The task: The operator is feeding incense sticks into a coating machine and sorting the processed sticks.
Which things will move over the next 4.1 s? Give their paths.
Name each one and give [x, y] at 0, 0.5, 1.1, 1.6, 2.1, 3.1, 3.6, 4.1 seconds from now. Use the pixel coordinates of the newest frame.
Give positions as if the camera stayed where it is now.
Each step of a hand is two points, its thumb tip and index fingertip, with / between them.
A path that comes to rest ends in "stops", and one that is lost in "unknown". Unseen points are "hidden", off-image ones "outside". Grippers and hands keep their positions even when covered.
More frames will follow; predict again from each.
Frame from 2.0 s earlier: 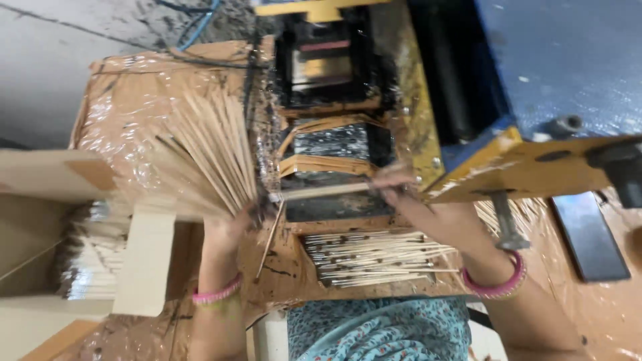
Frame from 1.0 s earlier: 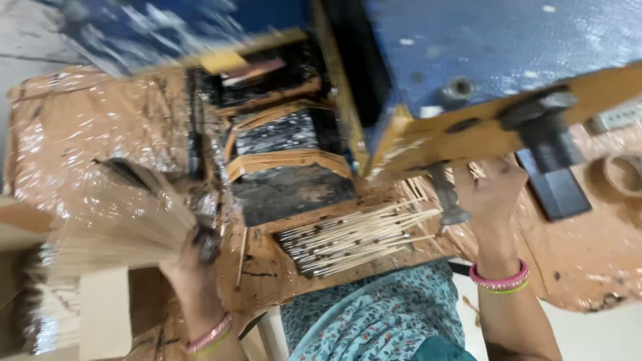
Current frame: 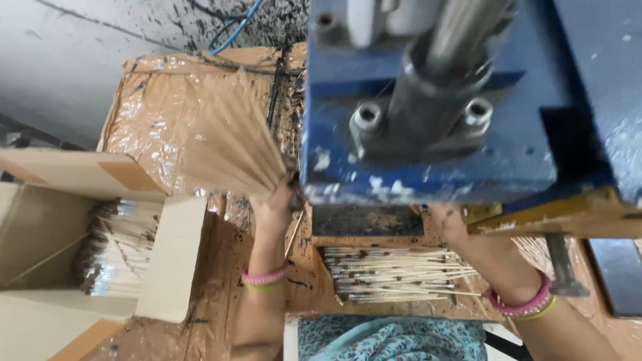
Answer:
fanned bundle of wooden sticks: [236, 140] [262, 135] [266, 134] [263, 137] [251, 234] [270, 129] [227, 220] [254, 151]
thin wooden stick: [371, 203] [368, 172] [365, 172] hidden hidden hidden hidden hidden
left hand: [293, 176]/[292, 165] [301, 177]/[300, 169] [298, 176]/[300, 169] [304, 176]/[305, 169] [293, 259]/[293, 247] [310, 170]/[310, 159] [280, 240]/[279, 231] [287, 205]/[298, 191]
right hand: [425, 194]/[418, 183] [430, 188]/[418, 167] [438, 200]/[415, 175] [443, 204]/[441, 177] [552, 270]/[559, 256] [426, 198]/[424, 196] [557, 254]/[563, 241] [424, 211]/[410, 203]

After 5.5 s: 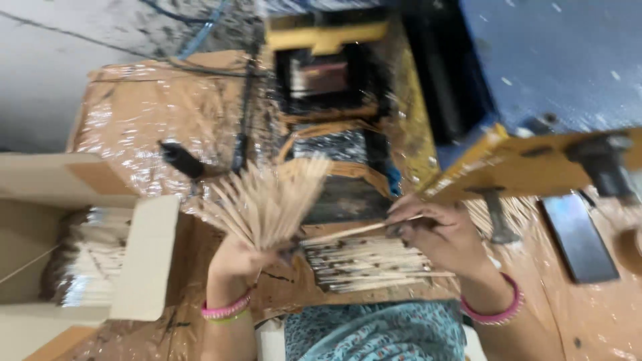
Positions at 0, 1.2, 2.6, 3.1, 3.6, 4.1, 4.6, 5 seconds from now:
fanned bundle of wooden sticks: [266, 206] [167, 220] [233, 213] [306, 222] [210, 102] [185, 161] [303, 209] [205, 94]
thin wooden stick: hidden hidden hidden [355, 208] [281, 139] [368, 141] hidden hidden
thin wooden stick: hidden hidden hidden hidden hidden hidden [356, 217] [305, 129]
left hand: [280, 252]/[287, 223] [235, 228]/[232, 221] [248, 221]/[240, 204] [292, 250]/[284, 235] [258, 137]/[259, 130] [235, 190]/[232, 177] [286, 245]/[298, 222] [245, 133]/[245, 117]
right hand: [393, 236]/[388, 224] [505, 213]/[509, 204] [448, 187]/[458, 178] [378, 216]/[374, 196] [372, 142]/[365, 136] [440, 169]/[443, 160] [395, 216]/[387, 197] [362, 137]/[346, 121]

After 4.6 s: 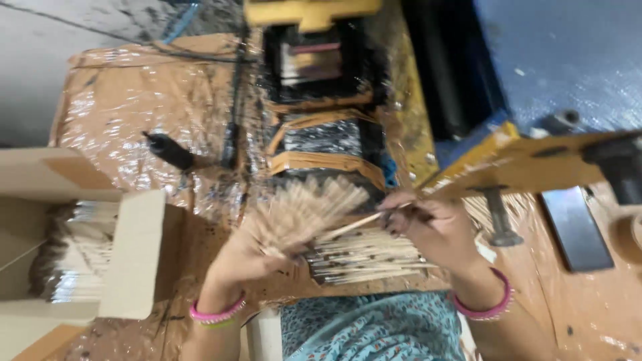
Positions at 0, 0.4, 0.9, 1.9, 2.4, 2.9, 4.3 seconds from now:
fanned bundle of wooden sticks: [301, 216] [196, 96] [202, 107] [167, 171] [191, 183] [176, 168] [128, 234]
thin wooden stick: [356, 224] [303, 133] hidden hidden hidden hidden hidden
thin wooden stick: hidden hidden hidden [288, 195] [335, 193] [311, 183] hidden
left hand: [284, 253]/[296, 228] [239, 137]/[239, 120] [249, 150]/[246, 140] [232, 199]/[227, 186] [232, 202]/[227, 195] [250, 185]/[244, 180] [219, 226]/[214, 216]
right hand: [397, 223]/[388, 204] [362, 141]/[346, 125] [391, 146]/[389, 135] [353, 192]/[345, 184] [395, 201]/[397, 191] [368, 182]/[358, 173] [480, 194]/[484, 181]

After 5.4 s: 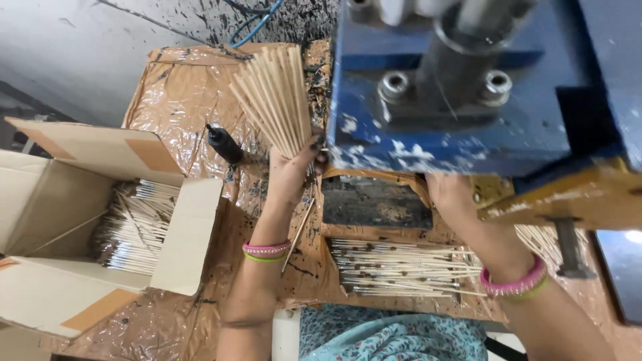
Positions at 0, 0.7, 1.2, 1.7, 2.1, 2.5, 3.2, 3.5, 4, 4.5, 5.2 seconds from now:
fanned bundle of wooden sticks: [276, 103] [350, 237] [273, 78] [273, 111] [258, 226] [292, 150] [273, 109] [220, 183] [288, 126] [275, 95] [304, 231]
thin wooden stick: hidden [408, 250] [366, 134] [379, 149] hidden hidden hidden hidden hidden hidden hidden
thin wooden stick: hidden hidden hidden hidden hidden [382, 194] [371, 148] hidden hidden hidden hidden
thin wooden stick: hidden hidden hidden hidden hidden hidden hidden hidden [372, 189] [328, 147] hidden
left hand: [315, 146]/[317, 133] [322, 260]/[332, 236] [305, 125]/[308, 115] [309, 153]/[311, 145] [292, 234]/[292, 227] [315, 188]/[319, 173] [308, 156]/[307, 143] [272, 216]/[274, 206] [307, 176]/[310, 165] [310, 136]/[313, 128] [312, 216]/[309, 213]
right hand: [432, 171]/[432, 167] [453, 250]/[439, 237] [424, 155]/[417, 139] [455, 175]/[449, 157] [505, 249]/[513, 233] [441, 200]/[437, 184] [442, 170]/[442, 152] [561, 232]/[571, 220] [436, 208]/[427, 195] [430, 173]/[432, 168] [483, 245]/[486, 231]

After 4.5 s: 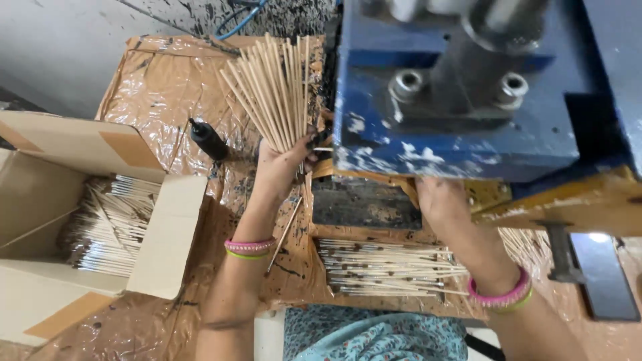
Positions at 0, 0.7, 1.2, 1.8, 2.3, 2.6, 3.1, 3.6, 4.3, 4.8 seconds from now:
fanned bundle of wooden sticks: [273, 95] [299, 235] [256, 90] [265, 111] [342, 246] [261, 113] [284, 92] [217, 176] [273, 85] [260, 104]
thin wooden stick: hidden hidden [353, 141] [379, 147] hidden hidden hidden hidden hidden hidden
thin wooden stick: hidden hidden hidden hidden hidden [358, 161] [345, 139] hidden hidden hidden
left hand: [307, 139]/[310, 130] [307, 219]/[304, 216] [295, 138]/[296, 120] [303, 150]/[301, 135] [319, 254]/[336, 247] [288, 160]/[295, 147] [319, 135]/[325, 125] [265, 212]/[263, 202] [310, 128]/[311, 117] [296, 150]/[291, 135]
right hand: [425, 178]/[427, 173] [478, 251]/[481, 237] [411, 166]/[397, 146] [455, 174]/[452, 162] [446, 256]/[440, 246] [426, 184]/[412, 168] [429, 162]/[425, 155] [541, 245]/[547, 232] [427, 155]/[409, 138] [431, 177]/[427, 163]

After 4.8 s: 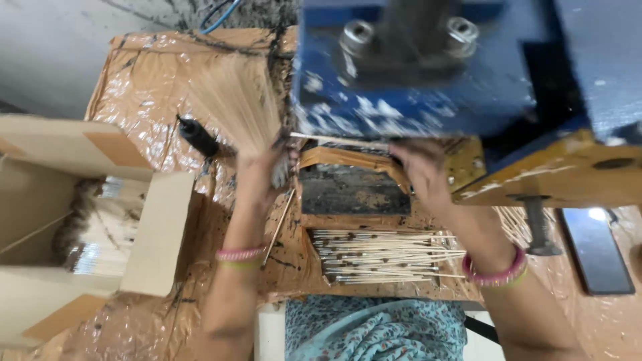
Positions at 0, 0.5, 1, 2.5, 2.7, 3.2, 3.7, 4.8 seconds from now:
fanned bundle of wooden sticks: [241, 105] [332, 230] [248, 86] [229, 70] [251, 74] [210, 168] [275, 171] [195, 172]
left hand: [280, 150]/[275, 135] [297, 242]/[305, 223] [280, 129]/[286, 117] [275, 116]/[280, 109] [290, 116]/[294, 115] [253, 184]/[249, 172] [290, 209]/[296, 193] [248, 193]/[247, 187]
right hand: [416, 172]/[412, 158] [448, 246]/[444, 235] [395, 152]/[375, 131] [393, 145]/[376, 120] [416, 162]/[406, 141] [491, 211]/[489, 189] [407, 199]/[399, 185] [519, 217]/[528, 206]

